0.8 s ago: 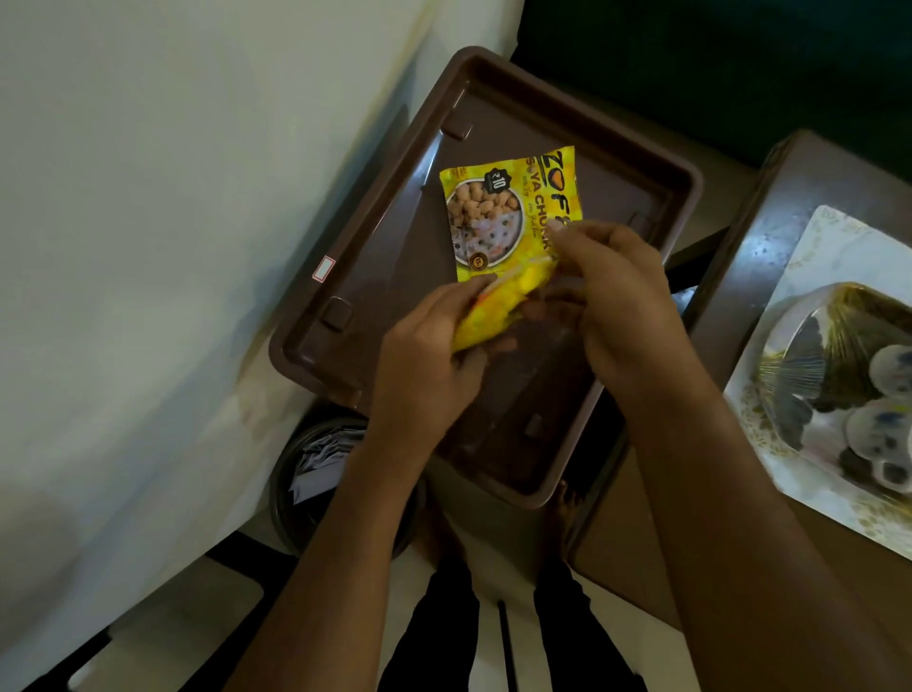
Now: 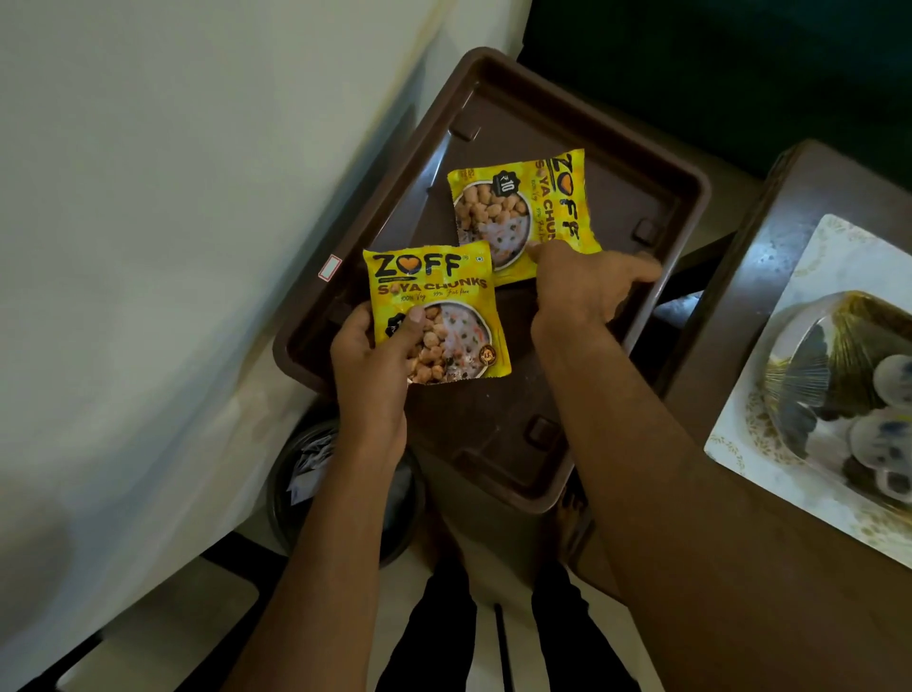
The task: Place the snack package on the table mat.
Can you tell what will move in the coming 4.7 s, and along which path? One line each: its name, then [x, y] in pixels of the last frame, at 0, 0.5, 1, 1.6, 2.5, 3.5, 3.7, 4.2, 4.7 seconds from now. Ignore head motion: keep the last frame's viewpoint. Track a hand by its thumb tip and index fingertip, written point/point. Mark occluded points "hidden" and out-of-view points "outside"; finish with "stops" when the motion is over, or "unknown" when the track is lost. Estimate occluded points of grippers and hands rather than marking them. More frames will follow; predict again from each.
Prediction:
yellow ZOFF soya chunks packet: [436, 312] [430, 314] [428, 323] [445, 329] [837, 386] [841, 365] [841, 375] [838, 373] [826, 369]
yellow ZOFF soya chunks packet: [523, 214] [561, 259] [567, 267] [615, 305] outside outside outside outside outside
left hand: [417, 313]/[413, 300] [413, 316]/[399, 300] [437, 323]/[409, 292] [467, 323]/[445, 304] [883, 362]/[845, 346] [880, 339]/[855, 332] [879, 350]/[855, 341] [870, 354]/[833, 329] [863, 344]/[810, 269]
right hand: [535, 249]/[616, 256] [601, 213]/[625, 218] [532, 286]/[587, 241] [592, 306]/[606, 279] outside outside outside outside outside

